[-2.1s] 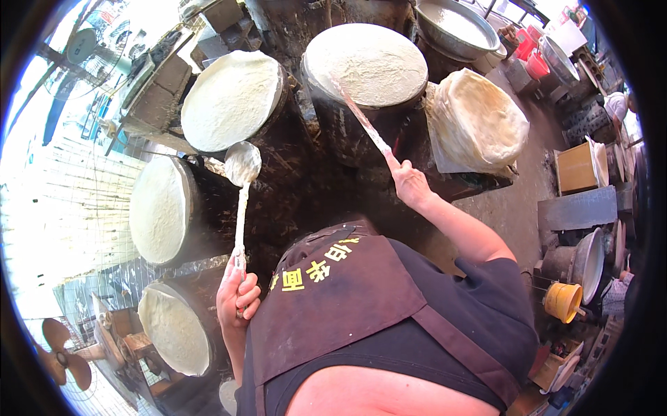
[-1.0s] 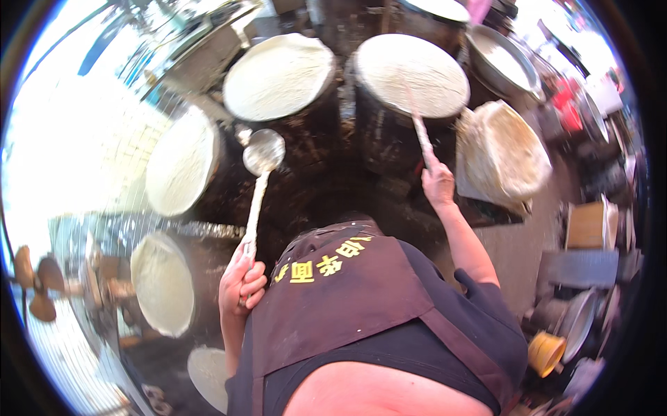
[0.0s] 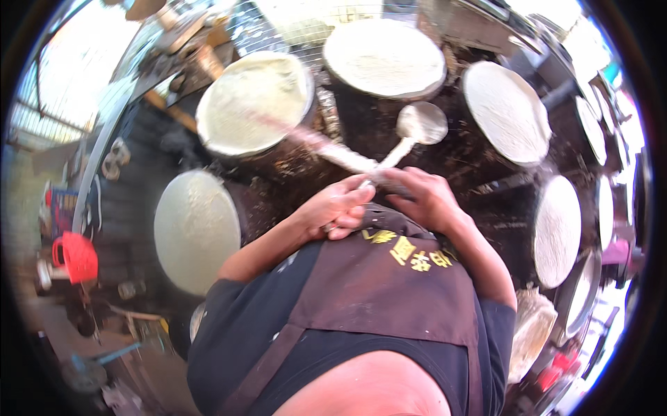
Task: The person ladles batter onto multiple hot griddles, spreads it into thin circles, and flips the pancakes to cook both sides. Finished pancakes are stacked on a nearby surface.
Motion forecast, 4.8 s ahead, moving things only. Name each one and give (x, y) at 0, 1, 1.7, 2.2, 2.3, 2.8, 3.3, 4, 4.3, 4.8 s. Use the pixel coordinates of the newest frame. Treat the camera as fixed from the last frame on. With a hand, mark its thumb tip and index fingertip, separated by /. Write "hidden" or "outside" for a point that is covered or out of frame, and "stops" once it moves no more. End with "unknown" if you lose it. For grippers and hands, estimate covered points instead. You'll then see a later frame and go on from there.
long-handled metal ladle: (397, 154) (408, 92) (420, 127) (445, 205) (453, 209) (514, 245) (507, 244) (380, 294) (256, 348) (303, 359)
long wooden batter spreader: (323, 147) (377, 151) (350, 183) (352, 228) (358, 235) (443, 299) (444, 318) (318, 367) (353, 279) (318, 293)
large thin round pancake: (507, 112) (484, 118) (546, 117) (544, 327) (555, 348) (530, 350) (530, 341) (550, 321) stops
left hand: (363, 186)/(373, 185) (389, 140)/(385, 134) (374, 176)/(379, 162) (377, 236)/(386, 221) (383, 242)/(392, 224) (458, 295)/(463, 271) (459, 309)/(459, 285) (371, 354)/(361, 325) (295, 367)/(276, 362) (316, 376)/(301, 369)
right hand: (395, 202)/(384, 175) (524, 101)/(527, 96) (593, 131)/(590, 129) (574, 348)/(576, 347) (577, 367)/(577, 368) (506, 356)/(509, 355) (489, 350)/(493, 348) (399, 345)/(380, 333) (402, 310)/(392, 300) (378, 319)/(365, 304)

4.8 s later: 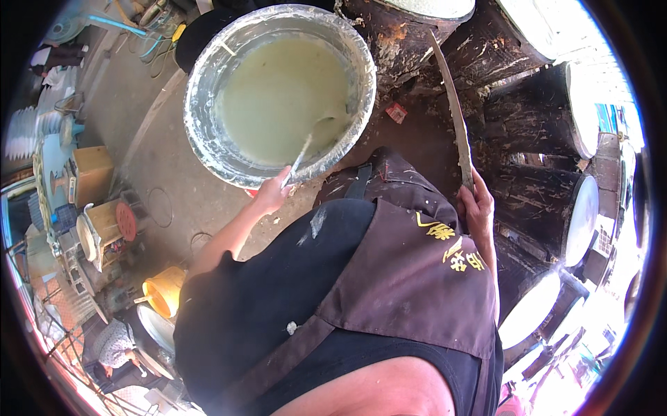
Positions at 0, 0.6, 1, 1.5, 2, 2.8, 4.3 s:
long-handled metal ladle: (303, 151) (325, 146) (315, 107) (316, 137) (490, 41) (606, 234) (605, 226)
long wooden batter spreader: (456, 114) (408, 158) (408, 107) (406, 102) (493, 104) (581, 264) (564, 257)
left hand: (287, 181)/(286, 158) (309, 181)/(314, 172) (314, 217)/(304, 175) (323, 217)/(311, 179) (457, 90)/(454, 65) (601, 221)/(599, 223) (601, 206)/(601, 207)
right hand: (462, 190)/(467, 168) (447, 204)/(443, 184) (463, 197)/(459, 172) (449, 175)/(438, 145) (506, 180)/(507, 162) (550, 287)/(560, 287) (552, 245)/(555, 255)

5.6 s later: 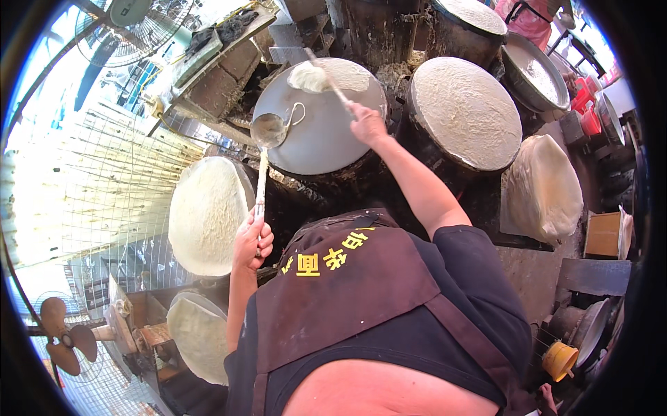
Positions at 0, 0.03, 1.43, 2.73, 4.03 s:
long-handled metal ladle: (263, 170) (263, 170) (214, 155) (228, 160) (252, 168)
long wooden batter spreader: (333, 86) (324, 89) (298, 105) (304, 106) (381, 116)
left hand: (260, 217)/(261, 204) (258, 219)/(260, 206) (232, 273)/(238, 239) (272, 289)/(272, 251) (276, 287)/(283, 248)
right hand: (359, 120)/(354, 103) (354, 121)/(348, 104) (346, 114)/(326, 105) (353, 93)/(339, 93) (432, 106)/(422, 103)

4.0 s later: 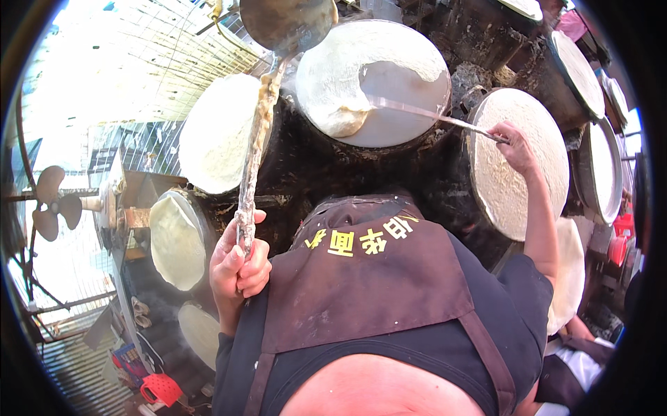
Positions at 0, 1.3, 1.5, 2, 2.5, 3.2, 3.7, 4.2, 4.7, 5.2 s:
long-handled metal ladle: (262, 120) (236, 136) (250, 128) (292, 108) (302, 96) (314, 96) (315, 100) (303, 139) (307, 142) (320, 105)
long wooden batter spreader: (438, 116) (394, 134) (411, 110) (420, 105) (429, 67) (444, 75) (399, 88) (397, 95) (403, 112) (407, 146)
left hand: (230, 249)/(258, 210) (192, 238)/(222, 209) unknown
right hand: (493, 140)/(485, 130) (407, 186)/(411, 165) (418, 164)/(424, 143) (431, 150)/(434, 131) (436, 112)/(439, 94) (438, 122)/(444, 101) (415, 130)/(413, 106) (411, 135)/(412, 111) (440, 156)/(434, 132) (395, 196)/(410, 170)

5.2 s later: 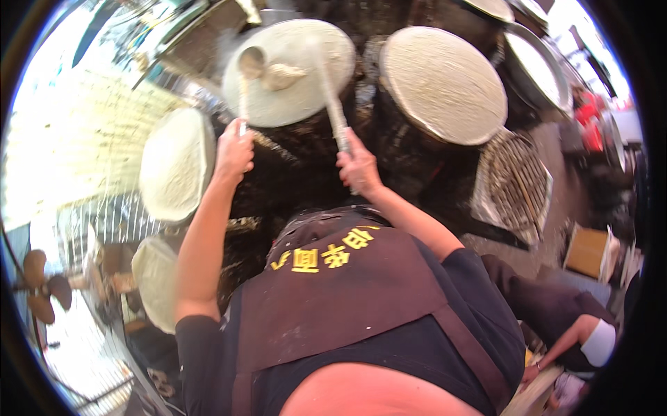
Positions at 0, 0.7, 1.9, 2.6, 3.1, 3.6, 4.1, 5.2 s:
long-handled metal ladle: (244, 99) (234, 143) (224, 295) (240, 415) outside outside outside outside
long wooden batter spreader: (333, 109) (292, 129) (204, 277) outside (365, 415) (389, 414) (403, 414) outside
left hand: (253, 133)/(251, 121) (221, 210)/(228, 187) (244, 328)/(241, 303) outside/(269, 412) outside/(338, 415) outside outside/(364, 411) (376, 414)/(367, 415)
right hand: (341, 157)/(346, 130) (345, 161)/(327, 141) (259, 269)/(228, 270) (216, 285)/(207, 280) (256, 278)/(249, 283) (268, 305)/(264, 315) (348, 415)/outside (319, 388)/(317, 389)

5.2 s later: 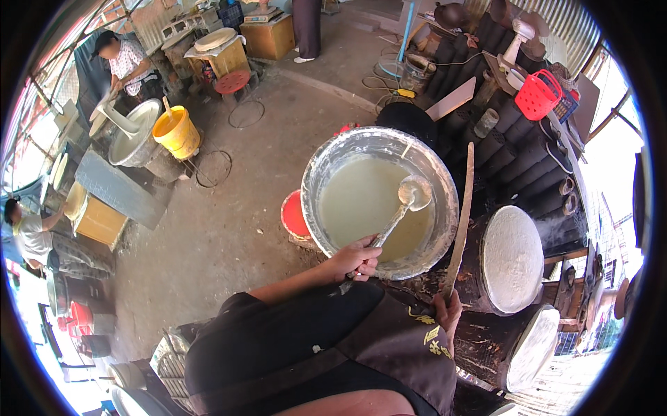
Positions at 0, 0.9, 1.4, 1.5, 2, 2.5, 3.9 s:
long-handled metal ladle: (396, 220) (390, 222) (386, 222) (385, 222) (383, 221) (381, 221) (403, 229)
long wooden batter spreader: (462, 224) (464, 224) (460, 221) (460, 221) (459, 221) (456, 218) (368, 241)
right hand: (438, 296)/(439, 287) (437, 296)/(440, 287) (436, 294)/(438, 285) (436, 294)/(438, 286) (436, 295)/(438, 286) (434, 293)/(438, 283) (503, 363)/(505, 367)

